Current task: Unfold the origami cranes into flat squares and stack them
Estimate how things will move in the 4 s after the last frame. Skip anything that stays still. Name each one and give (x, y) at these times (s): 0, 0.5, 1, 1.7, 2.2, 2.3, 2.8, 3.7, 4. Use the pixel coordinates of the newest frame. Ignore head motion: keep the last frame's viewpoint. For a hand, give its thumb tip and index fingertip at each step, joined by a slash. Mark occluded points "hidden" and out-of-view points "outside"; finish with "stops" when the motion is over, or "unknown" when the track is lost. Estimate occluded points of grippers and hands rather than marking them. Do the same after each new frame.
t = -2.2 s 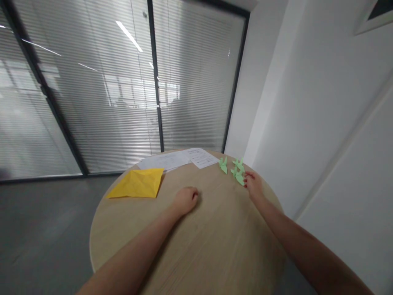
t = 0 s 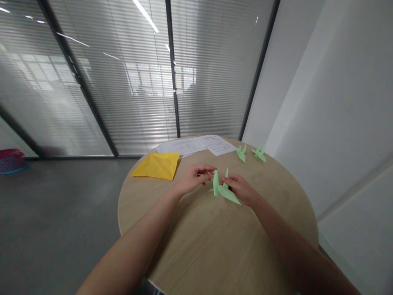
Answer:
green origami paper (crane): (222, 189) (219, 191) (218, 193) (216, 176) (213, 177) (212, 177) (210, 173) (205, 169) (206, 169)
left hand: (213, 177)/(216, 170) (209, 177)/(214, 175) (211, 175)/(211, 177) (212, 174)/(214, 173) (212, 173)/(213, 171) (210, 172)/(212, 168) (206, 167)/(206, 163) (200, 160)/(195, 161) (200, 161)/(196, 157)

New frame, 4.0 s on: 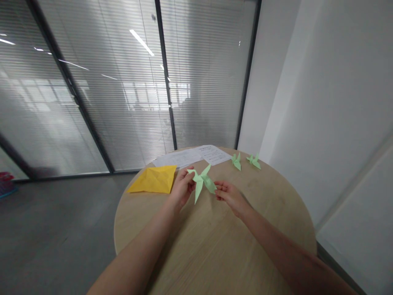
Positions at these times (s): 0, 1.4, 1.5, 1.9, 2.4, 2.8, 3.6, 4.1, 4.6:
green origami paper (crane): (203, 180) (214, 184) (213, 183) (209, 180) (208, 179) (211, 181) (210, 179) (212, 181) (208, 182)
left hand: (196, 173)/(193, 169) (212, 183)/(207, 184) (211, 181)/(205, 181) (204, 175)/(199, 177) (203, 175)/(199, 176) (207, 177)/(200, 180) (201, 173)/(198, 175) (200, 174)/(196, 174) (202, 173)/(199, 170)

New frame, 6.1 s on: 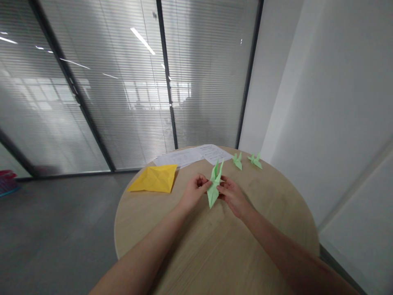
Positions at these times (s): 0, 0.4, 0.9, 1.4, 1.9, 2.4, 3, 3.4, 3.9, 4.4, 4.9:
green origami paper (crane): (214, 184) (215, 182) (212, 185) (211, 184) (212, 184) (211, 184) (213, 183) (215, 181) (216, 180) (210, 177) (211, 177)
left hand: (214, 183)/(206, 185) (211, 186)/(212, 183) (210, 190)/(211, 180) (208, 189)/(211, 184) (209, 183)/(206, 176) (207, 183)/(208, 181) (213, 186)/(209, 187) (210, 184)/(207, 188) (210, 188)/(209, 191) (211, 185)/(204, 184) (214, 182)/(206, 183)
right hand: (216, 187)/(216, 178) (215, 187)/(221, 186) (212, 192)/(217, 191) (212, 192)/(216, 190) (216, 189)/(219, 180) (215, 186)/(211, 182) (214, 193)/(213, 184) (214, 189)/(215, 185) (216, 188)/(220, 188) (215, 190)/(210, 189) (216, 189)/(213, 187)

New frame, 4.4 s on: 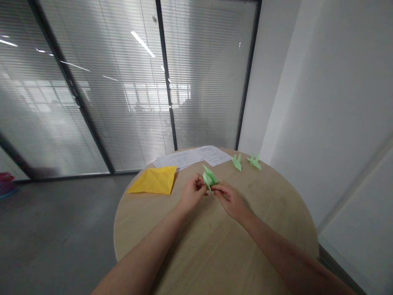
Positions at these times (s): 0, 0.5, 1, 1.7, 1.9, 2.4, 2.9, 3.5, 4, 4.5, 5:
green origami paper (crane): (210, 179) (211, 179) (212, 181) (216, 187) (216, 188) (213, 188) (212, 185) (214, 187) (210, 192) (202, 188) (202, 198)
left hand: (211, 186)/(204, 186) (213, 184)/(206, 184) (209, 183)/(205, 185) (213, 188)/(208, 186) (212, 185)/(206, 185) (208, 185)/(209, 182) (204, 184)/(204, 187) (202, 186)/(202, 186) (204, 184)/(206, 188) (198, 179)/(199, 186) (199, 187)/(203, 191)
right hand: (214, 192)/(210, 191) (216, 191)/(213, 188) (219, 189)/(218, 188) (219, 189)/(219, 186) (222, 187)/(222, 183) (220, 187)/(217, 187) (220, 187)/(216, 187) (223, 187)/(231, 165) (219, 190)/(220, 173) (223, 194)/(213, 189) (216, 206)/(208, 203)

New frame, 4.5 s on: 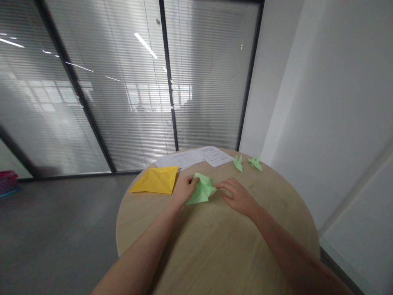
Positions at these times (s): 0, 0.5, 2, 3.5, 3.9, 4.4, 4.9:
green origami paper (crane): (203, 188) (203, 198) (214, 191) (218, 181) (217, 180) (215, 183) (214, 183)
left hand: (199, 180)/(200, 186) (200, 187)/(204, 191) (202, 190)/(212, 185) (213, 187)/(214, 178) (209, 181)/(209, 187) (208, 188)/(210, 180) (207, 188)/(210, 178)
right hand: (224, 195)/(214, 189) (216, 207)/(209, 203) (228, 187)/(221, 187) (224, 183)/(226, 190) (224, 182)/(225, 189) (219, 184)/(220, 191) (217, 186)/(218, 192)

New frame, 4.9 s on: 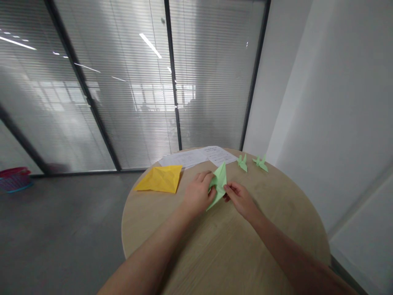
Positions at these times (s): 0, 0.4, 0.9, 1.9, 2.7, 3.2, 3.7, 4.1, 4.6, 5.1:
green origami paper (crane): (219, 183) (220, 183) (217, 188) (216, 189) (214, 193) (212, 187) (216, 191) (215, 196) (215, 198) (220, 202)
left hand: (212, 187)/(215, 178) (211, 189)/(216, 175) (210, 186)/(215, 179) (210, 183)/(216, 178) (213, 183)/(217, 183) (200, 176)/(202, 178) (197, 173)/(202, 167) (193, 166)/(192, 159) (201, 183)/(208, 177) (224, 207)/(218, 191)
right hand: (222, 186)/(223, 192) (224, 184)/(223, 189) (221, 186)/(221, 192) (226, 193)/(216, 183) (223, 193)/(219, 193) (230, 189)/(226, 192) (239, 187)/(238, 187) (235, 181)/(237, 177) (232, 188)/(228, 182) (229, 194)/(227, 183)

